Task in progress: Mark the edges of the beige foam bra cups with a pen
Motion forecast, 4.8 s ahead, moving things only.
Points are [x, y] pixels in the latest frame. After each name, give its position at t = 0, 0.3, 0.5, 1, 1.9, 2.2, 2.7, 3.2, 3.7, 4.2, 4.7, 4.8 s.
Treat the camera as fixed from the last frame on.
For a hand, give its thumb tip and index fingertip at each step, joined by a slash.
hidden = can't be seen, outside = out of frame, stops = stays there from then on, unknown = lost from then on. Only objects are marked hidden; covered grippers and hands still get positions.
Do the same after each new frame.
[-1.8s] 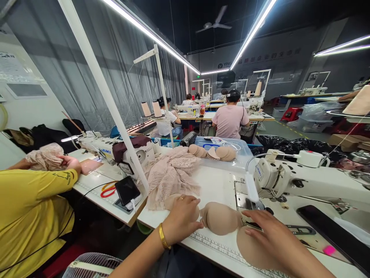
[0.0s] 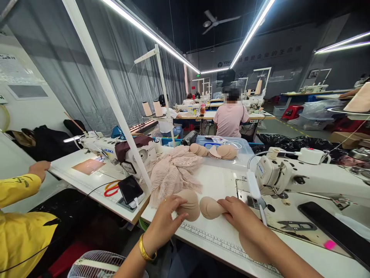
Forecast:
stack of beige foam bra cups: [250, 246] [255, 238] [250, 239] [231, 262] outside outside outside outside outside stops
white pen with pink end: [263, 215] [263, 215] [263, 215] [276, 231] [311, 272] [261, 263] outside outside outside outside outside outside
left hand: [186, 213]/[188, 203] [207, 265]/[209, 258] outside unknown
right hand: [230, 213]/[217, 207] [268, 232]/[249, 218] [277, 258]/[260, 229] [249, 265]/[240, 243] [303, 264]/[294, 263] [283, 270]/[258, 265] outside outside outside outside outside outside

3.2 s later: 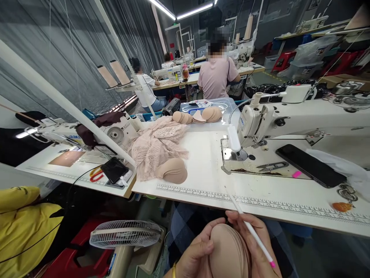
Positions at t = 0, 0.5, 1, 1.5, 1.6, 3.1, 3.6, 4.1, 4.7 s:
stack of beige foam bra cups: [228, 252] [221, 245] [221, 245] [221, 245] [221, 245] [222, 248] [213, 218] [212, 223] [214, 227]
white pen with pink end: [251, 229] [275, 223] [268, 222] [267, 226] [269, 225] [261, 235] hidden hidden [255, 204]
left hand: [211, 245]/[223, 223] [207, 248]/[210, 218] [208, 247]/[211, 218] [209, 246]/[212, 218] [210, 246]/[212, 218] [219, 266]/[210, 209] [197, 216]/[213, 204] [198, 229]/[203, 195] [203, 235]/[205, 195]
right hand: [250, 227]/[245, 215] [264, 214]/[261, 234] [260, 212]/[258, 237] [259, 217]/[254, 241] [260, 217]/[255, 243] [240, 230]/[233, 216] unknown

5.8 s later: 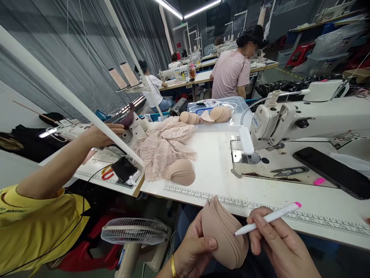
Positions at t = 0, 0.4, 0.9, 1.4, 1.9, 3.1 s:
stack of beige foam bra cups: [225, 233] [225, 234] [225, 230] [195, 143] stops
stack of beige foam bra cups: [180, 172] [180, 172] [180, 172] [180, 172] [205, 187] [242, 256]
white pen with pink end: [268, 219] [267, 220] hidden hidden [252, 209] [273, 244]
left hand: [218, 244]/[218, 203] [220, 245]/[220, 206] [221, 243]/[220, 204] [196, 151]/[186, 133] [199, 200]/[202, 184] [219, 221]/[239, 225]

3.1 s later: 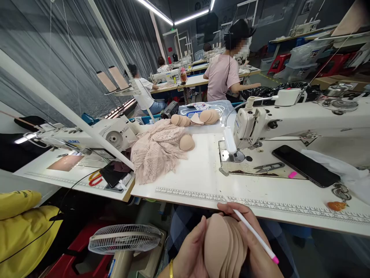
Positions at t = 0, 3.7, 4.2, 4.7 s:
stack of beige foam bra cups: [225, 246] [217, 230] [211, 218] [212, 223]
white pen with pink end: [254, 234] hidden hidden [267, 209]
left hand: [208, 218]/[226, 221] [223, 262]/[207, 199] [194, 210]/[208, 203] [201, 229]/[207, 199]

